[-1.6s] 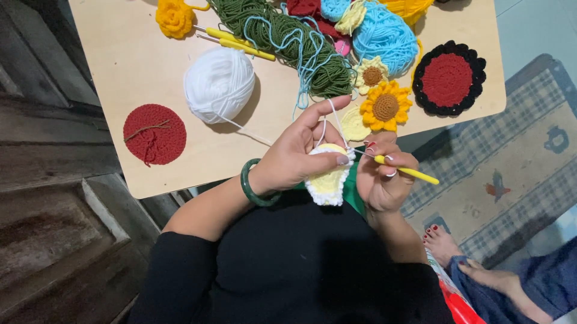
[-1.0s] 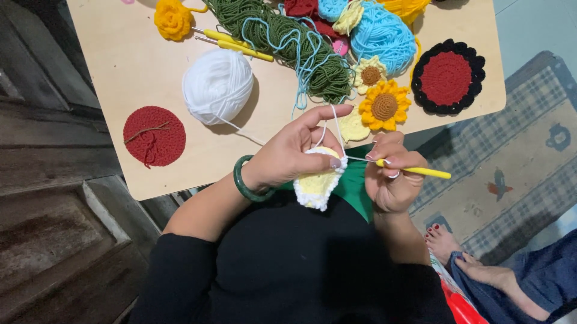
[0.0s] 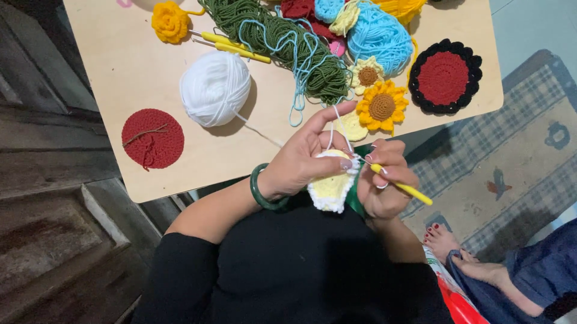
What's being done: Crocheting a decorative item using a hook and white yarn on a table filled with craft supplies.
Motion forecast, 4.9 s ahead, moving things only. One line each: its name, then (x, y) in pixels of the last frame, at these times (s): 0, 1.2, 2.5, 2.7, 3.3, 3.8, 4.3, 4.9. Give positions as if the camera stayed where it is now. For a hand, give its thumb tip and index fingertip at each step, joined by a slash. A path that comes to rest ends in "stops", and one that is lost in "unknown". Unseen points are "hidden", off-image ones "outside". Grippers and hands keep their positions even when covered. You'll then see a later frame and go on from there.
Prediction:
yellow-handled crochet hook: (395, 182) (369, 187) (392, 177) (401, 167) (404, 165) (418, 171) (425, 185) (406, 203)
pale yellow crochet piece with white yarn edging: (332, 181) (340, 181) (332, 183) (341, 183) (344, 181) (334, 177) (335, 177) (332, 170)
left hand: (351, 166)/(352, 105) (357, 165)/(358, 103) (353, 172)/(358, 102) (347, 166)/(350, 101) (350, 164)/(354, 90) (342, 162)/(343, 96) (345, 165)/(352, 103) (344, 158)/(347, 98)
right hand: (381, 182)/(379, 178) (347, 186)/(356, 185) (382, 180)/(377, 173) (389, 168)/(381, 164) (393, 165)/(385, 162) (401, 173)/(391, 170) (397, 183)/(389, 177) (375, 196)/(376, 183)

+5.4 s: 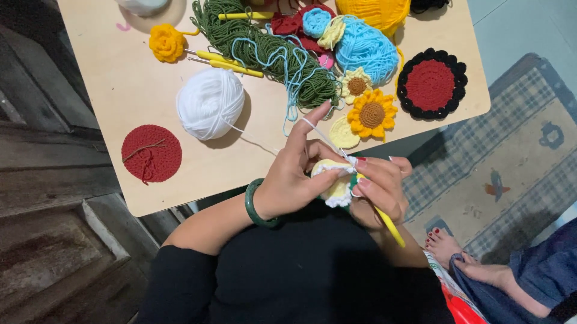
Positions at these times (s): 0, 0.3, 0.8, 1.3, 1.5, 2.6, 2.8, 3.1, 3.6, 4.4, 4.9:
yellow-handled crochet hook: (379, 210) (378, 207) (398, 209) (413, 191) (413, 176) (401, 174) (401, 175) (397, 171) (393, 177) (396, 153) (398, 154)
pale yellow crochet piece with white yarn edging: (334, 183) (340, 190) (335, 194) (330, 180) (331, 176) (338, 179) (342, 182) (341, 184) (331, 187) (340, 182) (345, 194)
left hand: (345, 169)/(327, 99) (351, 178)/(337, 100) (345, 184)/(341, 102) (340, 170)/(347, 97) (337, 162)/(351, 98) (353, 164)/(355, 102) (353, 163)/(354, 104) (356, 166)/(352, 102) (356, 173)/(354, 85) (325, 160)/(334, 138) (319, 165)/(329, 156)
right hand: (351, 192)/(357, 187) (355, 198)/(363, 191) (380, 216)/(375, 200) (405, 202)/(390, 185) (410, 183)/(392, 173) (401, 176)/(389, 168) (402, 176)/(392, 170) (399, 173)/(388, 167) (389, 179)/(377, 171) (401, 156)/(385, 157) (405, 159)/(388, 161)

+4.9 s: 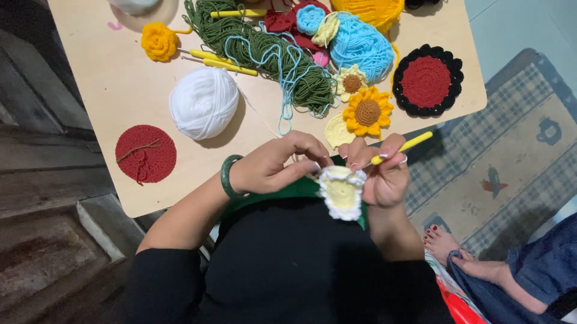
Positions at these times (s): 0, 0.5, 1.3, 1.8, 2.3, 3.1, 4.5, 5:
yellow-handled crochet hook: (395, 151) (395, 150) (402, 166) (392, 184) (384, 188) (391, 167) (397, 163) (388, 184)
pale yellow crochet piece with white yarn edging: (342, 192) (356, 191) (333, 166) (339, 176) (328, 179) (322, 175) (333, 180) (339, 181)
left hand: (315, 163)/(325, 154) (326, 168)/(344, 152) (335, 174)/(353, 149) (350, 161)/(356, 134) (348, 162)/(357, 133) (342, 161)/(356, 121) (351, 168)/(373, 131) (353, 167)/(368, 129)
right hand: (402, 156)/(386, 158) (402, 155)/(386, 158) (399, 176)/(381, 171) (382, 191)/(371, 178) (375, 195)/(366, 183) (394, 168)/(381, 164) (396, 166)/(380, 162) (376, 192)/(368, 182)

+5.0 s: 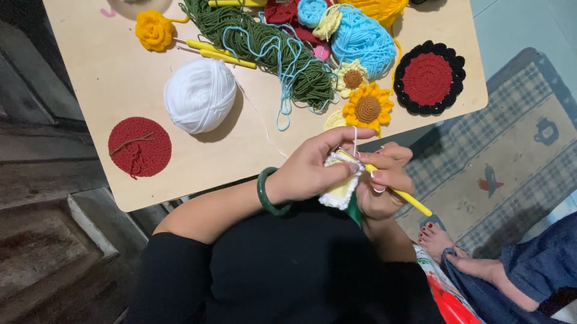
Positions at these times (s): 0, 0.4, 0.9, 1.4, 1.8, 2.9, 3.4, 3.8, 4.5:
yellow-handled crochet hook: (390, 184) (397, 184) (390, 187) (368, 193) (379, 195) (398, 168) (378, 196) (400, 186) (371, 191)
pale yellow crochet piece with white yarn edging: (341, 180) (343, 180) (335, 183) (337, 177) (339, 185) (324, 184) (342, 189) (327, 185) (342, 185)
left hand: (355, 166)/(371, 127) (353, 168)/(370, 128) (353, 167)/(371, 127) (349, 160)/(359, 114) (357, 169)/(360, 113) (346, 171)/(368, 120) (363, 178)/(375, 125) (350, 174)/(372, 122) (357, 176)/(374, 128)
right hand: (377, 192)/(369, 181) (384, 184)/(375, 177) (376, 186)/(367, 178) (356, 183)/(357, 180) (363, 188)/(369, 185) (402, 169)/(393, 166) (360, 187)/(371, 192) (398, 191)/(394, 187) (354, 175)/(363, 187)

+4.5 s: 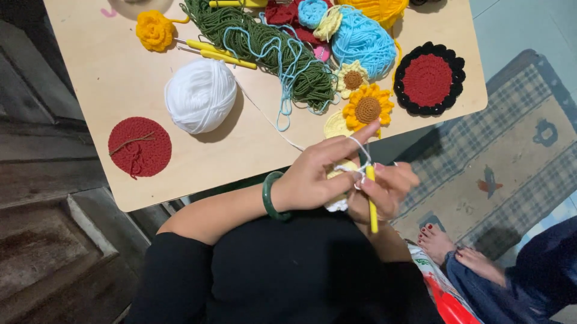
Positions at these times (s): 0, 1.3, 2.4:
yellow-handled crochet hook: (371, 192) (394, 175) (405, 158)
pale yellow crochet piece with white yarn edging: (343, 185) (346, 182) (331, 173)
left hand: (358, 176)/(375, 128) (359, 167)/(374, 128) (338, 159)/(349, 118)
right hand: (354, 175)/(364, 187) (387, 180)/(378, 171) (393, 160)/(387, 155)

